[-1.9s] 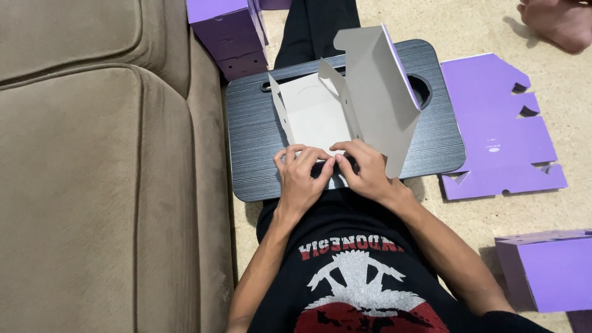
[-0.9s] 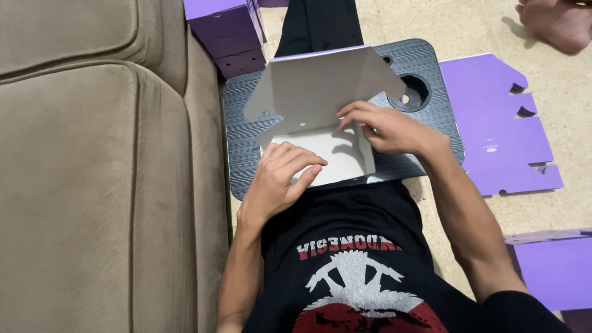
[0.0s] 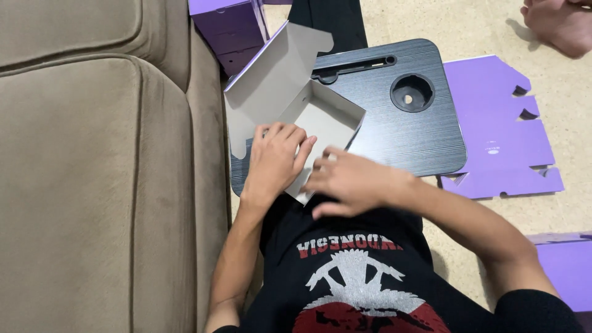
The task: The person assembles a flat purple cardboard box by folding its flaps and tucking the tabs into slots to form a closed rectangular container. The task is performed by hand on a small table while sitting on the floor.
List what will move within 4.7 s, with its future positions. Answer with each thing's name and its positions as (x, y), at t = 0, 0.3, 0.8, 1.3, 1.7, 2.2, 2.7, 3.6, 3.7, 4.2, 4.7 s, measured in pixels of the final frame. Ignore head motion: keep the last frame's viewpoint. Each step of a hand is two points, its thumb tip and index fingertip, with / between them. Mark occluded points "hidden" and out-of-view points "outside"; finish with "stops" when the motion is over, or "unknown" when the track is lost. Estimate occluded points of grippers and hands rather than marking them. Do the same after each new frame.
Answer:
purple cardboard box: (301, 116) (305, 120) (315, 120) (313, 119) (312, 110) (310, 105) stops
left hand: (315, 141)/(303, 148) (312, 137)/(306, 134) (305, 184)/(316, 151) (296, 191)/(317, 158) (324, 167)/(318, 153) (320, 142)/(321, 142) (323, 149)/(324, 141) (324, 142)/(325, 145) (326, 142)/(327, 146) (327, 141)/(322, 129) (323, 138)/(327, 113)
right hand: (313, 216)/(310, 193) (325, 202)/(321, 200) (361, 175)/(363, 160) (358, 178)/(345, 149) (352, 156)/(354, 156) (385, 140)/(368, 151) (358, 142)/(356, 142) (359, 137)/(360, 121) (360, 138)/(360, 124) (364, 134)/(360, 122) (369, 128)/(361, 112)

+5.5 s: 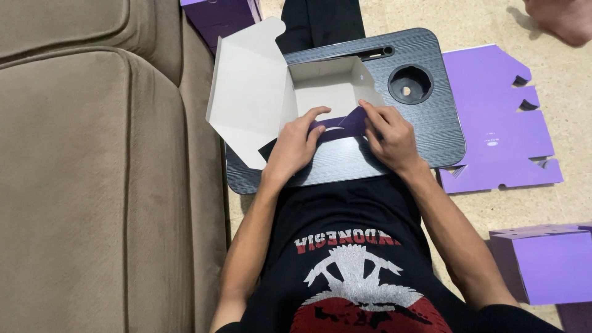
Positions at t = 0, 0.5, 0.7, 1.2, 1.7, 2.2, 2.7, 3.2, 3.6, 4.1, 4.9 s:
left hand: (322, 127)/(331, 108) (324, 125)/(332, 105) (323, 125)/(331, 105) (324, 129)/(332, 114) (328, 133)/(332, 128) (334, 155)/(337, 143) (279, 162)/(288, 143) (306, 139)/(293, 123) (303, 128)/(289, 117) (310, 125)/(298, 111) (287, 114)/(283, 94)
right hand: (369, 119)/(362, 103) (360, 121)/(351, 101) (364, 119)/(351, 100) (354, 120)/(340, 111) (340, 129)/(331, 120) (340, 122)/(337, 116) (343, 113)/(336, 113) (337, 117)/(328, 116) (343, 112)/(331, 105) (343, 106)/(343, 87) (313, 148)/(312, 146)

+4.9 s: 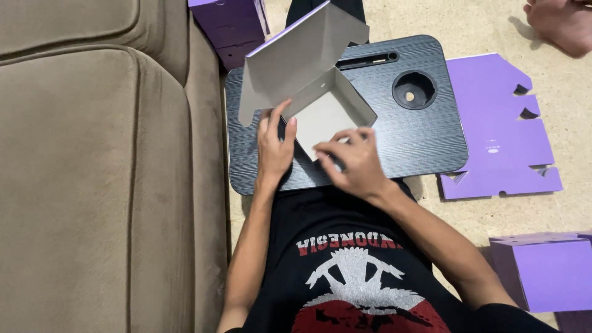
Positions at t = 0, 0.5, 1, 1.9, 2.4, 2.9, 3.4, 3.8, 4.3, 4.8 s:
purple cardboard box: (319, 97) (330, 100) (333, 101) (339, 100) (338, 99) (329, 105) (330, 106) (328, 102) (323, 107) (329, 106)
left hand: (293, 118)/(290, 98) (294, 107)/(280, 78) (296, 107)/(244, 82) (268, 88)/(258, 71) (283, 91)/(280, 80) (294, 101)/(284, 81) (302, 112)/(292, 99) (294, 107)/(279, 80) (293, 107)/(275, 95) (294, 121)/(284, 98)
right hand: (318, 152)/(317, 150) (370, 99)/(371, 82) (372, 99)/(379, 74) (404, 69)/(393, 56) (383, 77)/(390, 53) (363, 103)/(377, 66) (367, 109)/(365, 65) (364, 101)/(361, 65) (360, 111)/(359, 75) (365, 106)/(357, 81)

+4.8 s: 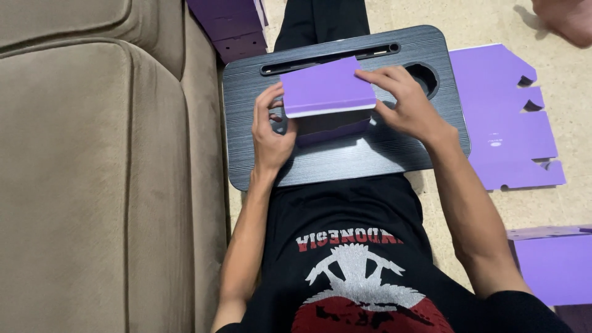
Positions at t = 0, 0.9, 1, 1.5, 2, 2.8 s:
left hand: (293, 116)/(282, 92) (310, 132)/(298, 109) (309, 131)/(296, 109) (304, 130)/(297, 117) (303, 128)/(303, 126) (296, 126)/(296, 116)
right hand: (366, 100)/(357, 74) (366, 119)/(362, 100) (367, 119)/(363, 102) (370, 116)/(363, 106) stops

